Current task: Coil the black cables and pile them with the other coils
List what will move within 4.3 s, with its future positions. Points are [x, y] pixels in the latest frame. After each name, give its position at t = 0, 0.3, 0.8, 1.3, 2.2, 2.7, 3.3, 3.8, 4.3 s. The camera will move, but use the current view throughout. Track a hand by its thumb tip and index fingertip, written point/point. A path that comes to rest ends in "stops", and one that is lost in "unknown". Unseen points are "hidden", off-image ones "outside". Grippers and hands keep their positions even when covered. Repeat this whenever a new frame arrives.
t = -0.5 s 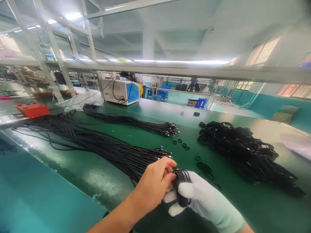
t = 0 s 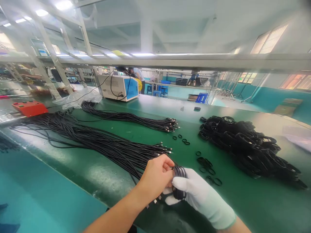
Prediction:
black cable: [179, 181] [178, 181] [230, 156] [225, 155] [202, 170] [185, 177] [208, 178] [200, 176] [187, 172]
small black elastic band: hidden hidden hidden [200, 159] [193, 178] [188, 193] [192, 174] hidden hidden
left hand: [172, 172]/[174, 169] [176, 175]/[173, 173] [184, 160]/[184, 161] [199, 158]/[196, 161] [180, 197]/[185, 193] [185, 199]/[184, 177] [187, 173]/[184, 165] [186, 161]/[196, 151] [193, 166]/[186, 162]
right hand: [173, 181]/[165, 181] [171, 185]/[166, 189] [224, 147]/[219, 147] [213, 150]/[213, 149] [196, 185]/[188, 172] [177, 186]/[176, 158] [217, 196]/[193, 172] [206, 185]/[179, 164] [180, 176]/[177, 161]

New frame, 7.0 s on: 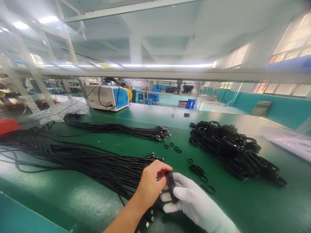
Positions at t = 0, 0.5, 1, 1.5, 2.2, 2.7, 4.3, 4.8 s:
black cable: [171, 185] [198, 152] hidden hidden hidden hidden hidden hidden
black cable: hidden hidden hidden hidden hidden [120, 157] [178, 185] [181, 200]
left hand: [165, 178]/[173, 172] [162, 168]/[166, 164] unknown
right hand: [176, 191]/[166, 181] [196, 158]/[197, 146] [192, 134]/[193, 130] [196, 131]/[195, 130] [158, 181]/[156, 174] unknown

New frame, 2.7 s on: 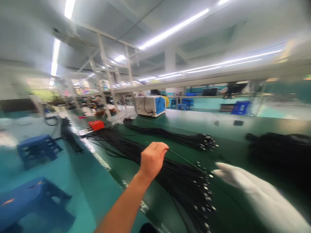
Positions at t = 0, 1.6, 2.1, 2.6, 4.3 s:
black cable: [175, 154] [244, 198] [254, 214] [281, 214] [256, 217]
left hand: [162, 148]/[165, 148] [217, 200]/[220, 201] [238, 195]/[238, 199] unknown

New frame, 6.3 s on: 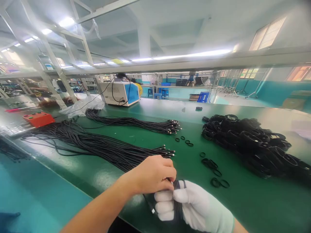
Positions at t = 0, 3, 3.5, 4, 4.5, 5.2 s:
black cable: [178, 203] [179, 203] [183, 188] [182, 192] [183, 189] [196, 183]
left hand: [174, 187]/[171, 184] [174, 191]/[187, 191] [174, 179]/[186, 178] [177, 182]/[178, 175] [175, 181]/[179, 177] [206, 158]/[207, 159]
right hand: [175, 196]/[165, 192] [172, 202]/[164, 191] [177, 202]/[168, 185] [177, 194]/[168, 190] [176, 192]/[171, 194] [198, 209]/[182, 187]

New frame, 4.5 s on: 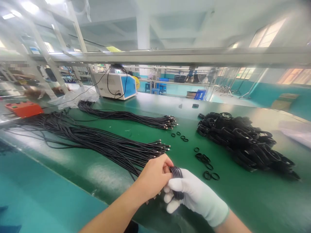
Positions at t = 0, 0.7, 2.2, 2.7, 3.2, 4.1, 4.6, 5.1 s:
black cable: [177, 181] [190, 176] [193, 174] [180, 180] [204, 174] [181, 174] [181, 169] [177, 175]
small black elastic band: hidden [202, 151] hidden [184, 194] [188, 176] hidden hidden hidden
left hand: [169, 174]/[173, 170] [200, 153]/[201, 153] [176, 203]/[180, 189] [183, 201]/[181, 178] [175, 183]/[179, 183] [190, 165]/[186, 158] [181, 171]/[178, 173] [168, 166]/[180, 165]
right hand: [170, 184]/[165, 186] [191, 200]/[176, 180] [182, 186]/[176, 170] [172, 195]/[171, 163] [205, 195]/[192, 170] [189, 172]/[174, 161] [179, 182]/[173, 167] [178, 190]/[168, 169]

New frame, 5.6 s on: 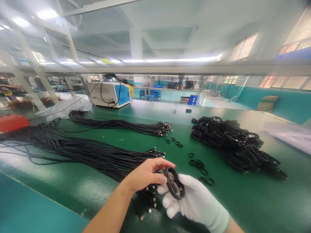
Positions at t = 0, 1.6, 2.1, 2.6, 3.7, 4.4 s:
black cable: hidden hidden hidden [169, 171] [175, 191] [186, 180]
left hand: [166, 182]/[175, 167] [163, 178]/[167, 174] [141, 154]/[140, 150] [161, 170]/[166, 170] [170, 187]/[168, 191] [160, 190]/[164, 196]
right hand: [178, 178]/[164, 184] [194, 130]/[197, 127] unknown

